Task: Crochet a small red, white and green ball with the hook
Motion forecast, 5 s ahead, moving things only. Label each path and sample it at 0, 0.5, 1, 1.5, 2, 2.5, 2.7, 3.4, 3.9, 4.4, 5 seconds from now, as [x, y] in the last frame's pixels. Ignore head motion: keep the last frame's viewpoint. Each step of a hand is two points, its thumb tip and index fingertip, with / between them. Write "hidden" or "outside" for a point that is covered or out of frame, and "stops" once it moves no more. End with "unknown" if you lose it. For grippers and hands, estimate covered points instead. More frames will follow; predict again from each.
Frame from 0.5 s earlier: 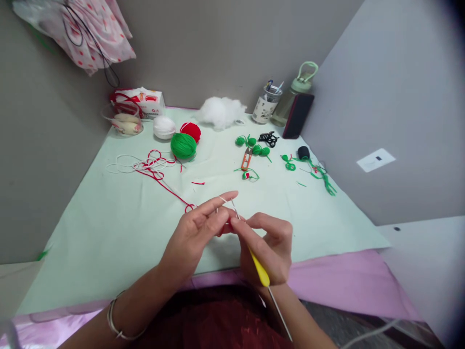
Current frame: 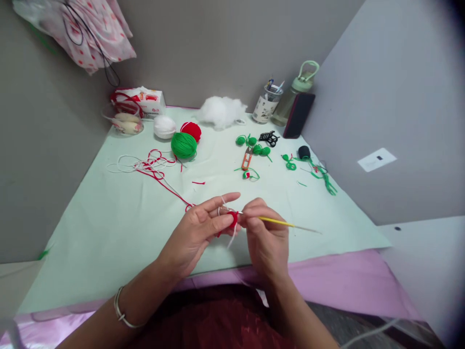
yellow-handled crochet hook: [273, 221] [279, 221] [272, 218] [281, 215] [272, 208] [271, 200] [281, 204] [290, 218] [279, 263] [283, 227] [283, 217]
small red and white crochet piece: [232, 220] [221, 214] [229, 216] [219, 218] [233, 218] [229, 214] [228, 215] [229, 216] [231, 216] [238, 217] [236, 229]
left hand: [237, 214]/[239, 194] [227, 206]/[229, 192] [237, 216]/[235, 194] [229, 208]/[232, 195] [237, 217]/[233, 194] [230, 208]/[232, 193] [229, 209]/[232, 192] [230, 212]/[230, 196] [234, 214]/[228, 195] [228, 206]/[228, 196] [221, 203]/[232, 201]
right hand: [247, 217]/[243, 216] [252, 212]/[243, 210] [246, 211]/[235, 211] [253, 209]/[243, 210] [253, 204]/[245, 205] [263, 197]/[252, 208] [265, 202]/[253, 210] [264, 213]/[248, 217] [244, 234]/[234, 225] [256, 217]/[244, 217] [259, 218]/[246, 227]

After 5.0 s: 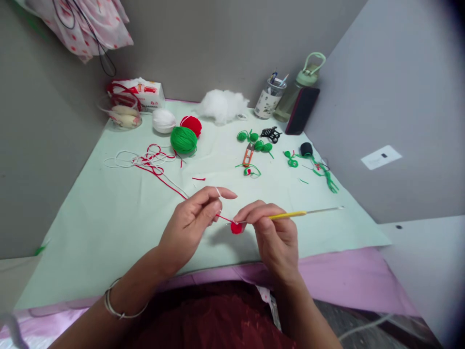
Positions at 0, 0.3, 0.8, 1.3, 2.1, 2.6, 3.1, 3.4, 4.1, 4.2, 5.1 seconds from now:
yellow-handled crochet hook: [286, 215] [291, 231] [283, 250] [276, 264] [292, 215] [264, 247] [278, 217] [279, 211] [293, 245] [291, 252] [282, 209]
small red and white crochet piece: [237, 227] [232, 219] [229, 213] [234, 214] [230, 218] [230, 219] [235, 217] [233, 218] [232, 216] [231, 216] [240, 213]
left hand: [222, 200]/[232, 198] [222, 201]/[230, 195] [213, 194]/[221, 193] [236, 212]/[229, 188] [232, 217]/[234, 191] [238, 211]/[239, 193] [242, 217]/[240, 194] [236, 214]/[236, 195] [236, 215]/[234, 193] [237, 215]/[234, 192] [231, 222]/[235, 189]
right hand: [261, 215]/[247, 225] [255, 220]/[239, 222] [246, 227]/[232, 219] [246, 231]/[236, 220] [265, 212]/[253, 214] [240, 220]/[233, 212] [251, 211]/[242, 211] [257, 206]/[247, 208] [258, 230]/[243, 222] [251, 234]/[238, 223] [264, 206]/[253, 208]

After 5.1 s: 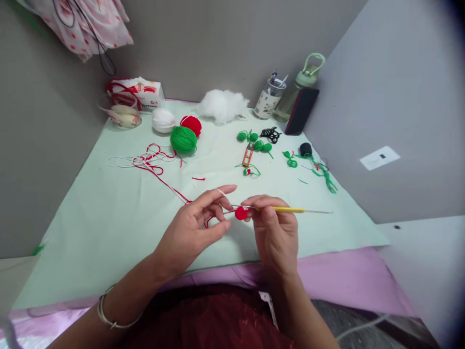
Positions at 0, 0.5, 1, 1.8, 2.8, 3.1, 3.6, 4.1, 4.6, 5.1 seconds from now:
yellow-handled crochet hook: [283, 209] [282, 206] [280, 206] [282, 207] [288, 254] [289, 255] [290, 237] [293, 233] [299, 224] [290, 212]
small red and white crochet piece: [240, 213] [245, 216] [245, 216] [241, 224] [236, 215] [235, 218] [231, 219] [236, 216] [231, 213] [237, 217]
left hand: [231, 222]/[236, 189] [225, 213]/[239, 193] [235, 209]/[241, 196] [231, 208]/[238, 200] [236, 210]/[234, 195] [236, 206]/[236, 194] [229, 207]/[229, 193] [238, 212]/[238, 193] [234, 209]/[232, 188] [244, 222]/[237, 189]
right hand: [265, 206]/[254, 208] [269, 204]/[258, 208] [269, 204]/[258, 208] [265, 208]/[255, 214] [251, 229]/[242, 218] [251, 230]/[244, 219] [255, 224]/[242, 218] [261, 220]/[249, 217] [275, 217]/[261, 213] [274, 209]/[260, 211]

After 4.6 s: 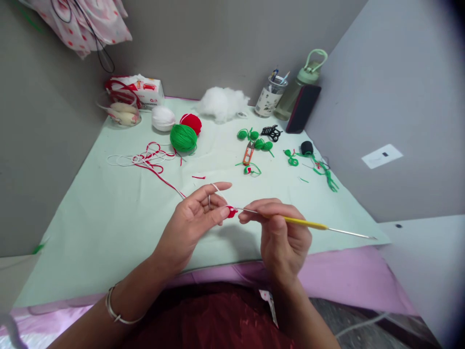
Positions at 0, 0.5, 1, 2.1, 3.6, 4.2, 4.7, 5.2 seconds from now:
yellow-handled crochet hook: [299, 222] [290, 210] [288, 204] [300, 241] [279, 266] [279, 272] [270, 274] [267, 274]
small red and white crochet piece: [230, 211] [236, 215] [238, 220] [231, 219] [233, 216] stops
left hand: [233, 207]/[232, 187] [243, 220]/[236, 187] [226, 204]/[233, 190] [234, 213]/[228, 180] [225, 201]/[232, 189] [237, 206]/[226, 176] [232, 210]/[231, 193] [235, 212]/[236, 191]
right hand: [275, 216]/[260, 211] [274, 207]/[260, 210] [279, 203]/[264, 210] [258, 229]/[244, 222] [247, 231]/[234, 223] [246, 231]/[236, 221] stops

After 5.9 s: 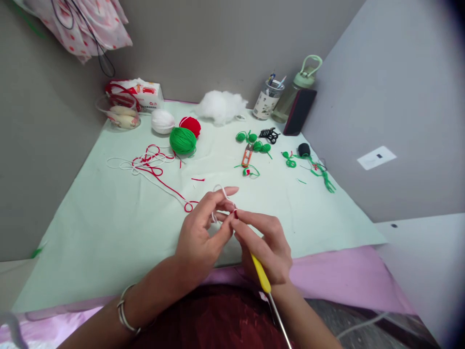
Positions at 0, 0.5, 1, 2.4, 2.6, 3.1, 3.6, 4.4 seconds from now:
yellow-handled crochet hook: [261, 272] [263, 268] [299, 227] [285, 206] [290, 209] [299, 223] [251, 265] [292, 212]
right hand: [238, 230]/[232, 222] [247, 231]/[237, 223] [271, 218]/[257, 217] [270, 205]/[257, 210] [270, 209]/[256, 213] [269, 219]/[255, 219] [237, 231]/[228, 225] [264, 210]/[252, 209]

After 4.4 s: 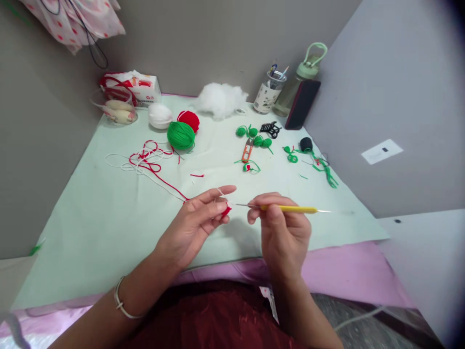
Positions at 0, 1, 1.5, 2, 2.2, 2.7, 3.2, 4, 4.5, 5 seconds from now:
yellow-handled crochet hook: [292, 208] [294, 242] [290, 227] [290, 214] [277, 217] [287, 209] [276, 205] [267, 269] [289, 217] [290, 213]
small red and white crochet piece: [225, 210] [230, 212] [224, 210] [223, 211] [232, 216] [220, 210] [230, 215] [228, 215] [231, 218] [223, 207]
left hand: [233, 205]/[236, 190] [235, 209]/[234, 190] [229, 205]/[232, 189] [228, 208]/[226, 185] [235, 214]/[235, 190] [229, 204]/[231, 189] [235, 213]/[231, 188] [237, 212]/[231, 188] [238, 212]/[237, 191] [233, 206]/[236, 194]
right hand: [263, 207]/[250, 205] [257, 224]/[241, 218] [255, 216]/[241, 211] [264, 209]/[250, 210] [250, 209]/[240, 210] [260, 207]/[248, 204] [258, 204]/[245, 205] [239, 230]/[227, 220] [260, 213]/[248, 213] [259, 209]/[247, 206]

